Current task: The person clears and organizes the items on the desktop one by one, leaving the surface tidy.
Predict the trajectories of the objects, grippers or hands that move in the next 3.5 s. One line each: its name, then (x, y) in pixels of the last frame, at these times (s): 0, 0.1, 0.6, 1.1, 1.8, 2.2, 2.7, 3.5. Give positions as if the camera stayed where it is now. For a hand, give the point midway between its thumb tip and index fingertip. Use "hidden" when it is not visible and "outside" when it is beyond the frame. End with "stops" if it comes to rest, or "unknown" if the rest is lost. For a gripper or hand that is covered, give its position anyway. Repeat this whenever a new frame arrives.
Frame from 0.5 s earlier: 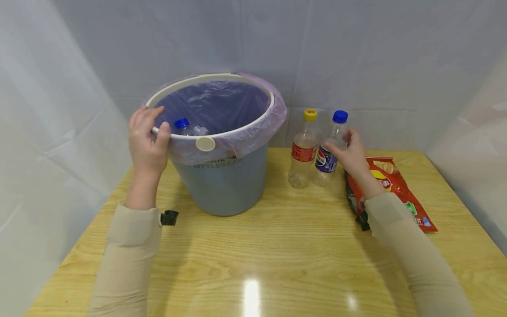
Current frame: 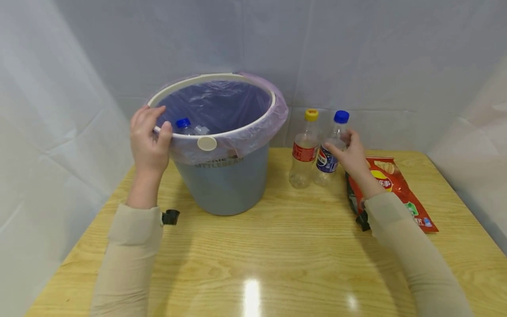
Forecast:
Pepsi bottle with blue cap: (330, 149) (331, 149) (332, 151) (339, 154) (347, 162) (357, 155) (377, 142) (396, 121)

